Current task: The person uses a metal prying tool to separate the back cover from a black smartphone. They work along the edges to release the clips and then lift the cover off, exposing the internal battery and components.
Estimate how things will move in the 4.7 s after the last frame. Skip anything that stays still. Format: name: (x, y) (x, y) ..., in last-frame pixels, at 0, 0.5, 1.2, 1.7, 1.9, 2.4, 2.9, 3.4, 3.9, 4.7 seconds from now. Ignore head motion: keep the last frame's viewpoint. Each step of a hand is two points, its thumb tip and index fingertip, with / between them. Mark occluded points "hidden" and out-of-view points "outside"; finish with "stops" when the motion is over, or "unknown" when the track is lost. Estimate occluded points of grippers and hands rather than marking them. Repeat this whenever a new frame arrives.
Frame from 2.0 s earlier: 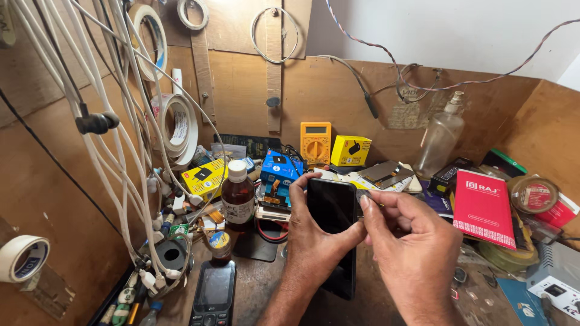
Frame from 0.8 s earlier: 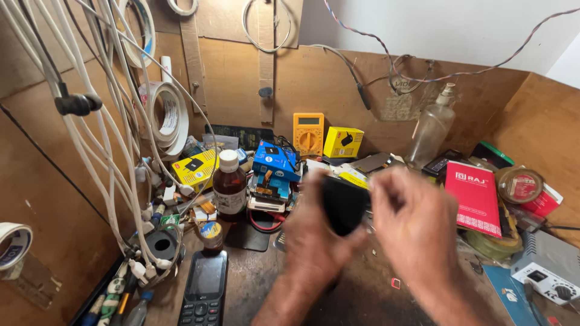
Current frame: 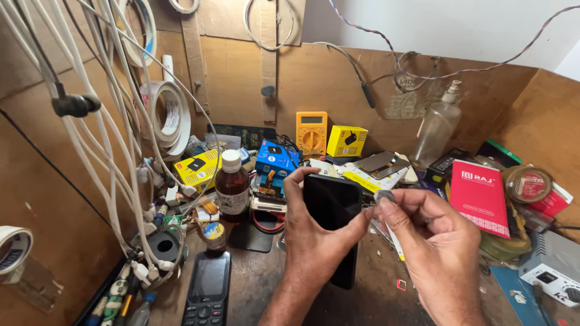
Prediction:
black smartphone: (333, 225) (342, 227) (335, 229) (340, 228) (339, 229) (348, 229) (346, 232) (338, 247) (332, 219) (333, 217)
metal prying tool with white and yellow label: (391, 232) (383, 224) (385, 222) (374, 211) (373, 211) (393, 219) (413, 228) (400, 278) (407, 262) (377, 223)
left hand: (371, 211)/(315, 169) (364, 200)/(319, 175) (364, 210)/(314, 179) (371, 213)/(321, 178) (373, 210)/(321, 178) (383, 212)/(333, 178) (375, 211)/(329, 180) (360, 214)/(326, 199) (355, 193)/(315, 172) (365, 206)/(322, 174)
right hand: (387, 205)/(385, 198) (372, 192)/(371, 186) (382, 198)/(379, 190) (374, 201)/(377, 195) (374, 202)/(378, 196) (377, 191)/(387, 191) (413, 199)/(412, 197) (388, 248)/(382, 251) (399, 237)/(392, 233) (371, 196)/(369, 184)

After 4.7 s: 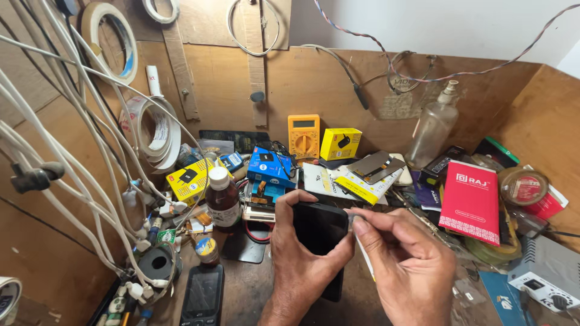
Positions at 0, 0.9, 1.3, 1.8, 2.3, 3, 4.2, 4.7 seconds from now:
black smartphone: (321, 245) (323, 242) (316, 242) (326, 254) (329, 258) (326, 256) (328, 251) (332, 253)
metal prying tool with white and yellow label: (365, 254) (361, 225) (383, 262) (387, 260) (385, 258) (349, 218) (347, 212) (357, 215)
left hand: (354, 232)/(309, 199) (359, 229)/(311, 197) (348, 224)/(305, 195) (347, 222)/(305, 198) (346, 229)/(310, 209) (347, 227)/(306, 206) (353, 225)/(305, 205) (358, 236)/(310, 207)
right hand: (360, 224)/(357, 211) (356, 217)/(362, 210) (388, 228)/(380, 220) (383, 238)/(365, 222) (384, 234)/(364, 231) (344, 208)/(347, 207) (344, 208)/(347, 207) (358, 210)/(362, 207)

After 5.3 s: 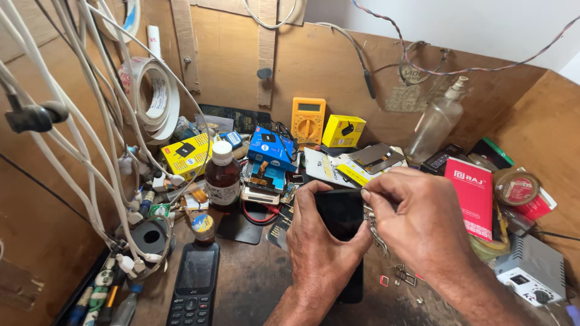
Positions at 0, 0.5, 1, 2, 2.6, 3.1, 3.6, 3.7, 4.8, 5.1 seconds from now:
black smartphone: (342, 235) (343, 236) (348, 233) (334, 226) (335, 225) (337, 226) (335, 225) (336, 227) (347, 238) (347, 237)
metal prying tool with white and yellow label: hidden hidden (411, 193) (411, 212) (405, 203) (400, 196) (404, 200) (422, 215) (392, 202) hidden
left hand: (369, 221)/(325, 189) (371, 220)/(328, 188) (375, 231)/(334, 185) (359, 233)/(322, 173) (360, 229)/(323, 172) (360, 232)/(324, 172) (358, 236)/(317, 160) (360, 238)/(313, 160) (367, 250)/(318, 163) (369, 251)/(322, 164)
right hand: (368, 195)/(370, 188) (366, 195)/(367, 189) (378, 196)/(379, 194) (385, 209)/(383, 192) (377, 218)/(373, 197) (374, 199)/(374, 191) (400, 197)/(396, 187) (411, 190)/(408, 183) (365, 198)/(360, 183) (364, 208)/(358, 191)

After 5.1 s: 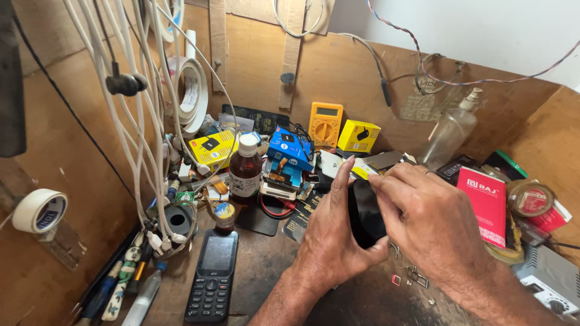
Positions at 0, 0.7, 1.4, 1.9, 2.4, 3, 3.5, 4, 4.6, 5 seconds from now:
black smartphone: (362, 225) (373, 226) (369, 237) (360, 231) (361, 234) (367, 238) (373, 237) (374, 239) (371, 228) (373, 217)
metal prying tool with white and yellow label: hidden hidden (434, 203) (418, 229) (404, 252) stops
left hand: (382, 240)/(343, 156) (387, 248)/(357, 161) (385, 258)/(360, 168) (383, 246)/(354, 173) (385, 245)/(362, 175) (389, 250)/(369, 173) (393, 258)/(372, 170) (393, 259)/(368, 168) (386, 236)/(346, 174) (319, 190)/(326, 191)
right hand: (380, 197)/(375, 181) (376, 186)/(369, 181) (403, 184)/(398, 185) (378, 235)/(372, 222) (410, 214)/(393, 208) (410, 218)/(392, 204) (407, 210)/(385, 190) (408, 214)/(374, 172) (417, 203)/(403, 169) (429, 223)/(425, 195)

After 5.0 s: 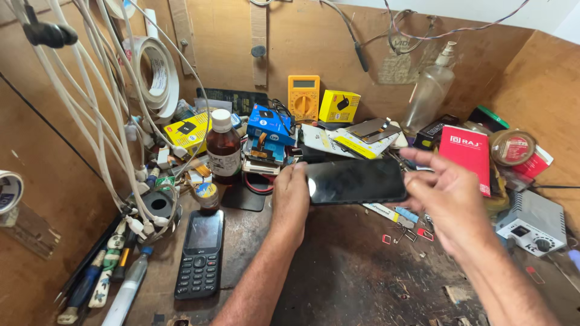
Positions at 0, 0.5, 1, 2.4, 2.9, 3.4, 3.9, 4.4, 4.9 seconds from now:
black smartphone: (353, 181) (353, 187) (340, 206) (325, 235) (326, 235) (330, 233) (333, 217) (334, 217) (328, 225)
left hand: (299, 160)/(307, 163) (299, 163)/(316, 162) (294, 158)/(315, 167) (294, 155)/(309, 178) (295, 155)/(308, 181) (293, 153)/(302, 183) (281, 150)/(291, 185) (282, 149)/(299, 180) (285, 149)/(300, 176)
right hand: (407, 179)/(402, 153) (411, 182)/(401, 164) (401, 210)/(397, 197) (433, 251)/(431, 244) (466, 229)/(468, 222) (446, 212)/(450, 204) (386, 240)/(388, 220) (385, 240)/(388, 223) (374, 263)/(373, 244)

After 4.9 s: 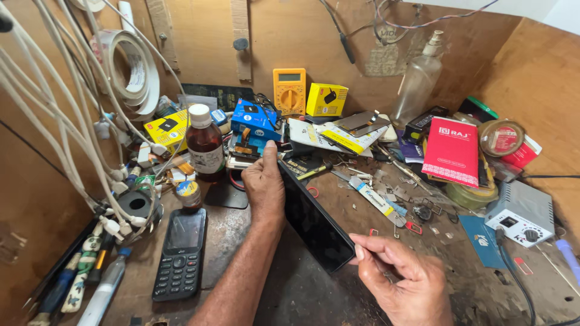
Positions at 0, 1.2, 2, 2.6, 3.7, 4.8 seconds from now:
black smartphone: (314, 219) (307, 215) (308, 218) (305, 217) (298, 208) (337, 185)
left hand: (269, 143)/(285, 170) (264, 146)/(279, 170) (266, 147)/(283, 166) (265, 147)/(283, 165) (264, 141)/(284, 164) (335, 192)/(322, 150)
right hand: (360, 256)/(359, 237) (320, 213)/(318, 200) (309, 204)/(311, 197) (308, 197)/(312, 193) (332, 252)/(324, 230) (356, 220)/(357, 201)

